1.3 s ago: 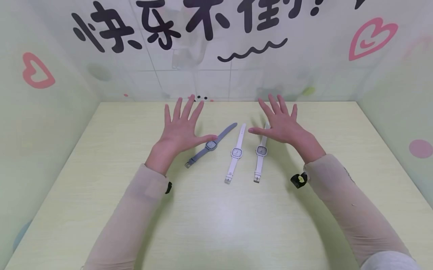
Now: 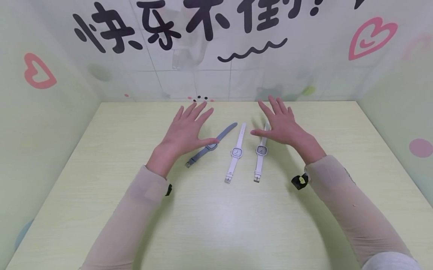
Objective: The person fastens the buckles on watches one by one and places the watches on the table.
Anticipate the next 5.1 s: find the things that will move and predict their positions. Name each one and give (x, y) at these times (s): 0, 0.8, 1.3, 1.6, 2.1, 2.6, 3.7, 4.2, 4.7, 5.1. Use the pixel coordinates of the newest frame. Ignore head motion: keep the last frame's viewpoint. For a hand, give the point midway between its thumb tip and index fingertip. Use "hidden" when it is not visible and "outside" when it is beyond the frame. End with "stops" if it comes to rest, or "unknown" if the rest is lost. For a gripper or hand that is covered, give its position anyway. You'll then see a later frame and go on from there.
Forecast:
left hand: (209, 125) (213, 133) (218, 139) (221, 146) (225, 156) (227, 165) (224, 168) stops
right hand: (250, 117) (248, 121) (247, 125) (247, 127) (244, 130) (242, 132) (239, 137) (236, 140) (235, 145) (235, 145)

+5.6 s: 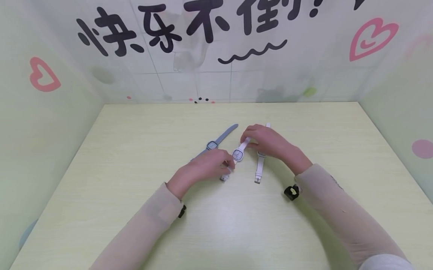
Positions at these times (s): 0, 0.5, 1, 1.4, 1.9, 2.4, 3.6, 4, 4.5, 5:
white wristwatch: (238, 155) (236, 156) (232, 150) (230, 148) (230, 147) (229, 147) (224, 145) (220, 140) (220, 139) (224, 137)
left hand: (226, 171) (226, 170) (223, 165) (220, 158) (216, 153) (214, 150) (205, 146) (201, 143) (198, 142) unknown
right hand: (238, 146) (236, 146) (235, 143) (235, 143) (236, 144) (237, 145) (240, 140) (240, 137) (239, 132) (243, 129)

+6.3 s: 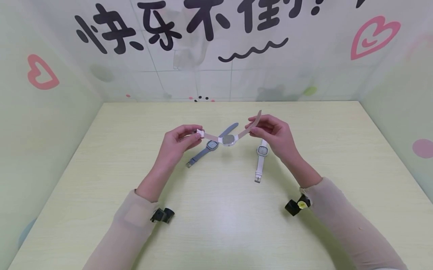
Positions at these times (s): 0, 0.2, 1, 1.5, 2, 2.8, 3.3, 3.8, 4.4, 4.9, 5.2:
white wristwatch: (229, 140) (228, 141) (226, 148) (227, 149) (226, 150) (226, 152) stops
left hand: (195, 132) (194, 132) (198, 132) (199, 131) (197, 133) (200, 131) (200, 134) (201, 133) (203, 133) stops
right hand: (244, 126) (243, 127) (236, 133) (236, 134) (235, 135) (232, 138) (232, 139) (231, 141) (231, 142) (229, 144) (228, 145)

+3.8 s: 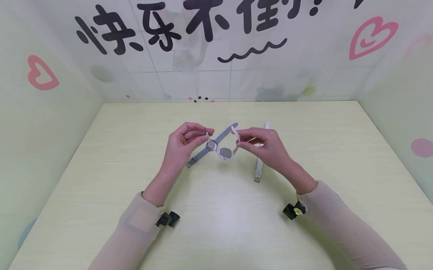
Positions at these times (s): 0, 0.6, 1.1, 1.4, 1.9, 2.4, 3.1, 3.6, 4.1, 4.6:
left hand: (201, 133) (203, 134) (204, 134) (205, 133) (207, 133) (209, 134) (211, 137) (212, 138) stops
right hand: (231, 141) (230, 142) (228, 144) (227, 145) (226, 146) (226, 147) (225, 149) stops

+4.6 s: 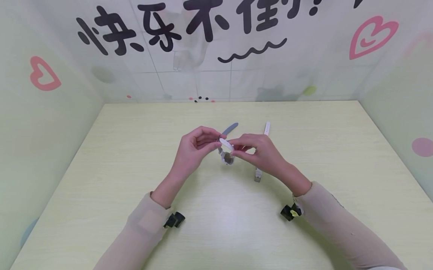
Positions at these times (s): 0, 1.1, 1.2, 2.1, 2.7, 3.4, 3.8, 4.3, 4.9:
white wristwatch: (227, 157) (227, 157) (227, 157) (219, 147) (220, 147) (221, 149) stops
left hand: (214, 140) (216, 141) (217, 141) (221, 143) (220, 146) (221, 148) (218, 148) (216, 150) (216, 151)
right hand: (224, 150) (223, 148) (223, 146) (221, 144) (225, 138) (222, 144) (226, 141) (226, 141) (222, 144)

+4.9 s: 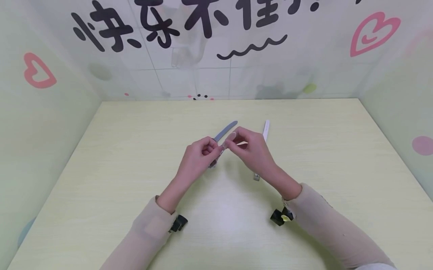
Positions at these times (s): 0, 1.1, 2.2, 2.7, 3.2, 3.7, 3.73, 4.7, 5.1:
right hand: (221, 143) (218, 147) (218, 146) (218, 146) (222, 140) (221, 144) (221, 145) (223, 150) (222, 153)

